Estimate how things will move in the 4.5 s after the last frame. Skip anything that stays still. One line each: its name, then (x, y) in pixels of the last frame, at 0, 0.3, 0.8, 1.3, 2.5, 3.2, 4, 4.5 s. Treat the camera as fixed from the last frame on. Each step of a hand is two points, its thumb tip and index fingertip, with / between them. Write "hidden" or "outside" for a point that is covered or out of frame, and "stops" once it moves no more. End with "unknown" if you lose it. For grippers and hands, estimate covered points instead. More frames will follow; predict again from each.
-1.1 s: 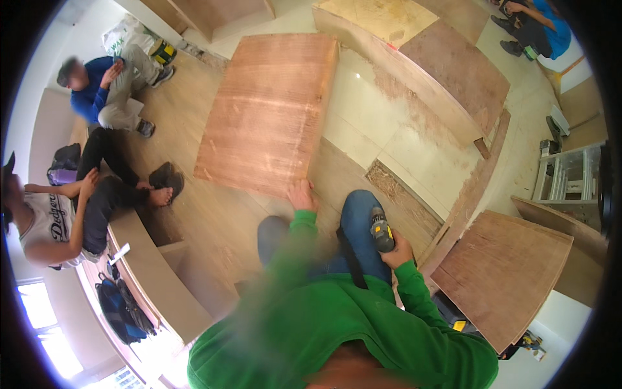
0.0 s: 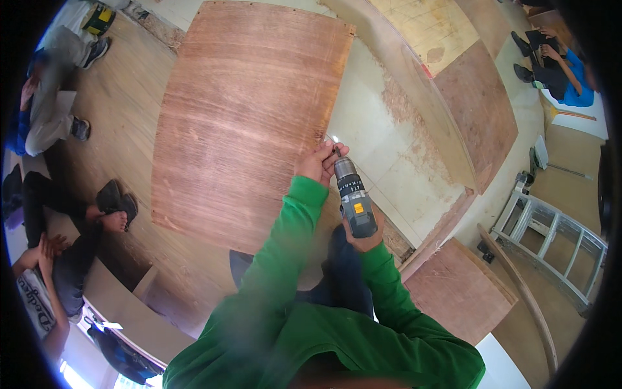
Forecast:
grey and yellow cordless drill: (356, 202) (360, 194) (361, 192) (362, 160) (350, 91) (376, 45) (383, 52) (383, 52)
small dark screw: (336, 149) (340, 141) (339, 138) (347, 118) hidden (339, 59) stops
left hand: (329, 143)/(334, 144) (334, 130)/(338, 132) (332, 126)/(337, 129) (341, 112)/(347, 115) (340, 66)/(350, 70) (270, 91)/(262, 78) (269, 102)/(256, 83) (270, 103)/(258, 86)
right hand: (343, 219)/(351, 199) (347, 209)/(356, 192) (346, 207)/(354, 187) (359, 182)/(366, 159) (345, 111)/(355, 102) (370, 71)/(375, 72) (380, 69)/(380, 69) (381, 69)/(384, 69)

